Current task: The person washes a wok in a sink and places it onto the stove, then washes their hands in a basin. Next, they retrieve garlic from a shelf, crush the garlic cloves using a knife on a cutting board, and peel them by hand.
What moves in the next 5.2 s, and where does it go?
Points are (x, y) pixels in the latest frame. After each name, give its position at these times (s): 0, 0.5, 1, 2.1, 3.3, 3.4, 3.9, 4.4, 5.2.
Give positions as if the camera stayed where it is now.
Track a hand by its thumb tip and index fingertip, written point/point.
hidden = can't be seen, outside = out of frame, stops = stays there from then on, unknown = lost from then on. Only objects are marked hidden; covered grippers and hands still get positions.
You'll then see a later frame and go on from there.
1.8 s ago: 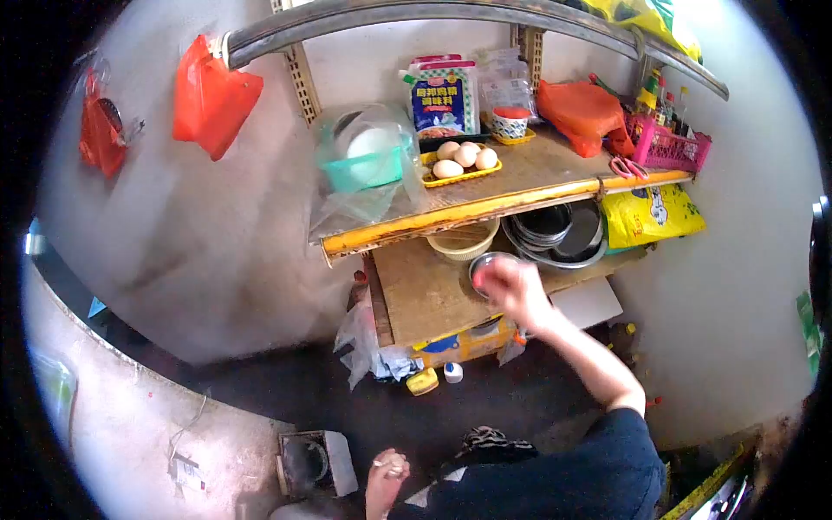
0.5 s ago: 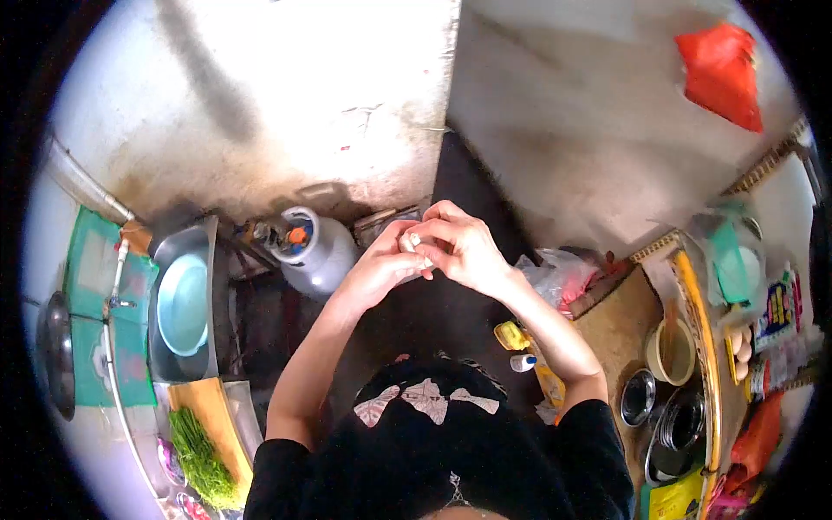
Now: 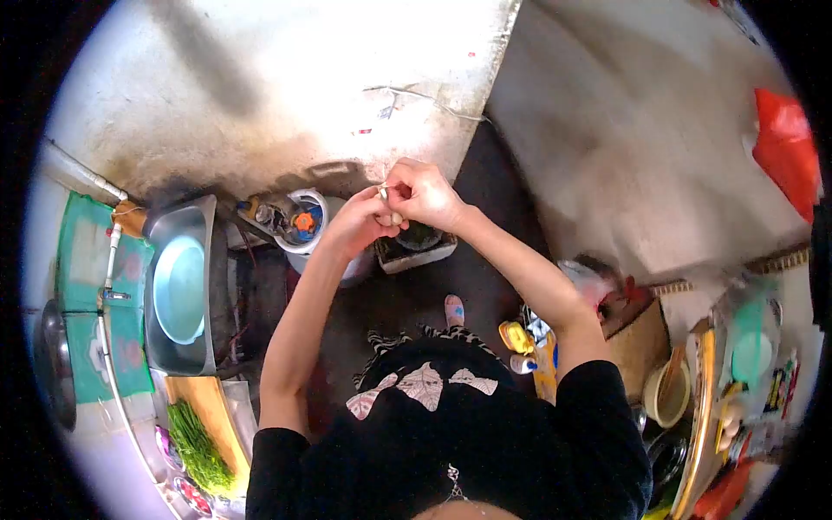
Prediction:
garlic bulb: (386, 204) (411, 163) (417, 208) (407, 219) stops
left hand: (389, 210)/(399, 200) (417, 167)/(420, 156) (420, 201)/(418, 197) (406, 215)/(406, 213) (400, 216)/(404, 216) stops
right hand: (394, 192)/(392, 189) (417, 156)/(413, 152) (426, 201)/(423, 203) (411, 211)/(409, 214) stops

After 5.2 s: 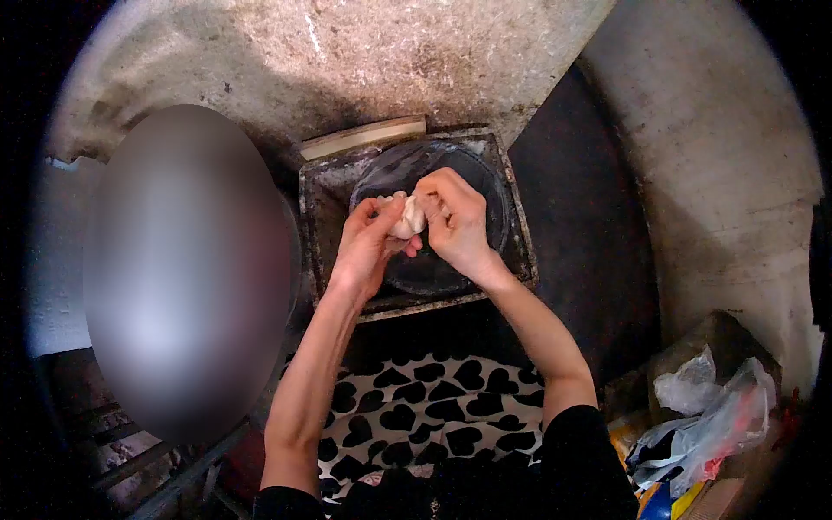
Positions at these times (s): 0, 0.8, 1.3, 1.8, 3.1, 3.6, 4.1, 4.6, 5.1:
garlic bulb: (408, 217) (400, 226) (407, 221) (402, 223) (395, 212) (388, 210) (387, 209) (390, 212) (393, 217)
left hand: (395, 197)/(402, 207) (394, 202)/(412, 208) (425, 237)/(414, 186) (392, 201)/(413, 194) (414, 230)/(400, 189) (409, 227)/(403, 185) (410, 230)/(403, 177) (405, 230)/(397, 185) (413, 234)/(396, 196)
right hand: (424, 196)/(424, 192) (414, 226)/(409, 208) (443, 204)/(437, 193) (429, 214)/(420, 205) (421, 218)/(429, 211) (416, 211)/(419, 191) (414, 204)/(414, 200) (396, 214)/(404, 197) (422, 189)/(417, 196)

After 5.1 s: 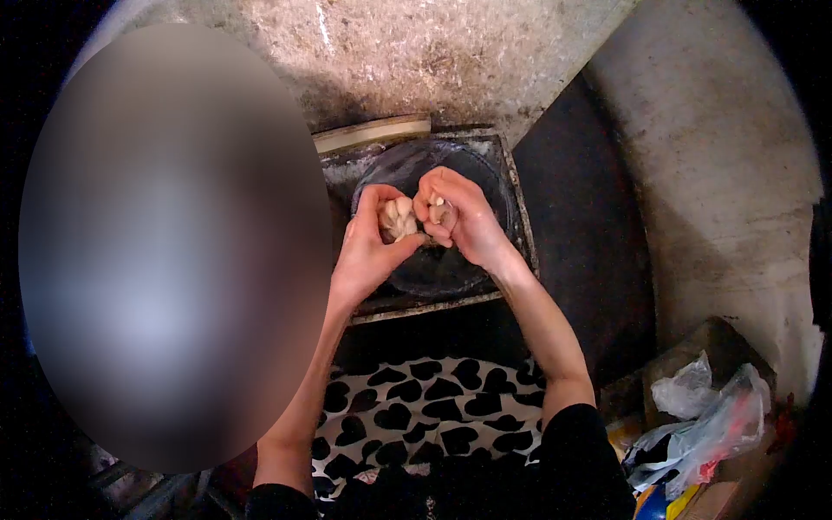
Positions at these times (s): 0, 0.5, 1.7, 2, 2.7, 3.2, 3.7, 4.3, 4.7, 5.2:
left hand: (418, 235)/(402, 196) (415, 230)/(399, 198) outside/(413, 503) unknown
right hand: (430, 189)/(425, 196) (408, 208)/(416, 193) outside unknown

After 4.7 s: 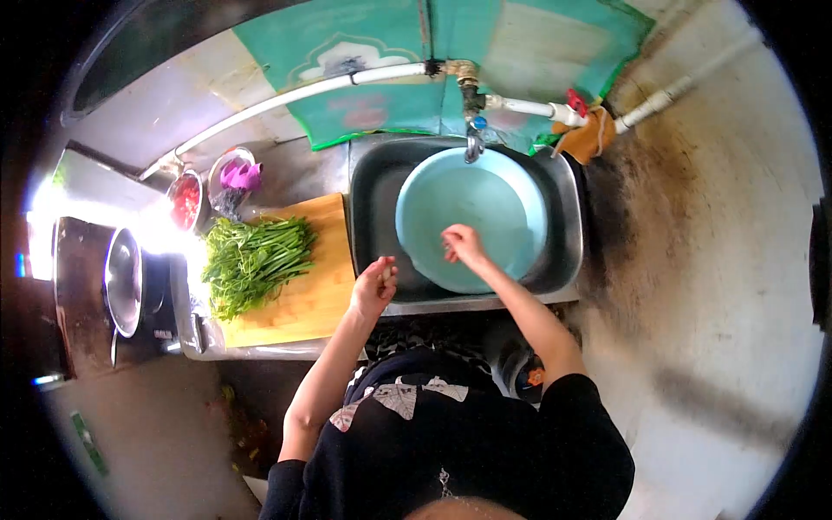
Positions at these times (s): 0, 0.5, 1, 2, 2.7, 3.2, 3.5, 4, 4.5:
handful of garlic cloves: (387, 274) hidden hidden (317, 302) (274, 350) (301, 323) (318, 305) (321, 304) hidden
steel cleaver: (198, 294) (198, 294) (198, 294) (198, 294) (188, 291) (130, 345) (372, 249) (351, 299) (346, 301)
left hand: (380, 257)/(391, 260) (395, 251)/(398, 246) (391, 244)/(398, 243) (321, 290)/(323, 286) (273, 343)/(280, 334) (296, 327)/(298, 320) (323, 305)/(322, 300) (307, 317)/(307, 316) (316, 341)/(321, 344)
right hand: (448, 233)/(444, 234) (404, 240)/(397, 239) (397, 245)/(387, 242) (272, 268)/(262, 265) (192, 329)/(186, 299) (194, 401)/(172, 357) (392, 323)/(402, 337) (389, 346)/(408, 333) (377, 337)/(396, 326)

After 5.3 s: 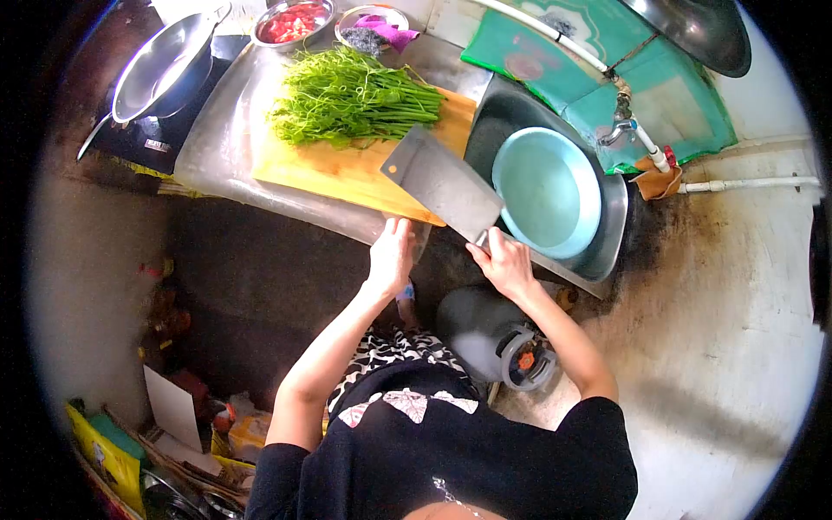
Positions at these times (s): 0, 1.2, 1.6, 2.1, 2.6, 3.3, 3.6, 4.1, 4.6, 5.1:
steel cleaver: (443, 185) (445, 188) (448, 190) (487, 161) (466, 177) (439, 185) (448, 170) (441, 177) (447, 171) (427, 187)
left hand: (413, 243)/(410, 227) (375, 188)/(377, 194) (389, 189)/(391, 195) (424, 164)/(422, 168) (413, 171)/(406, 167) (381, 209)/(381, 204) (397, 195)/(395, 191) (406, 181)/(403, 172) (407, 175)/(404, 170) (384, 194)/(383, 191)
right hand: (468, 246)/(490, 243) (472, 238)/(493, 234) (478, 242)/(496, 239) (518, 220)/(519, 244) (500, 235)/(504, 251) (468, 233)/(489, 227) (485, 224)/(498, 237) (485, 226)/(494, 244) (488, 228)/(496, 245) (466, 242)/(483, 242)

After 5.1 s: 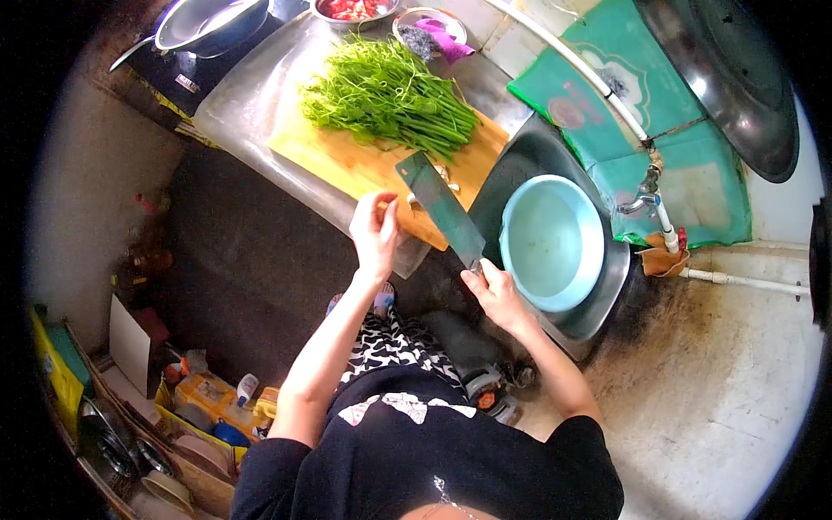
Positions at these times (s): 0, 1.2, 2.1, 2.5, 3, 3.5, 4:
steel cleaver: (441, 209) (430, 203) (431, 209) (483, 202) (472, 203) (464, 199) (472, 195)
left hand: (395, 203)/(394, 200) (391, 217)/(400, 229) (394, 218)/(401, 229) (409, 201)/(402, 186) (419, 196)/(414, 175) (417, 201)/(416, 176) (414, 194)/(410, 175)
right hand: (464, 275)/(480, 278) (455, 267)/(479, 264) (460, 272)/(482, 271) (506, 260)/(507, 284) (500, 264)/(505, 287) (501, 257)/(510, 280) (501, 265)/(510, 283)

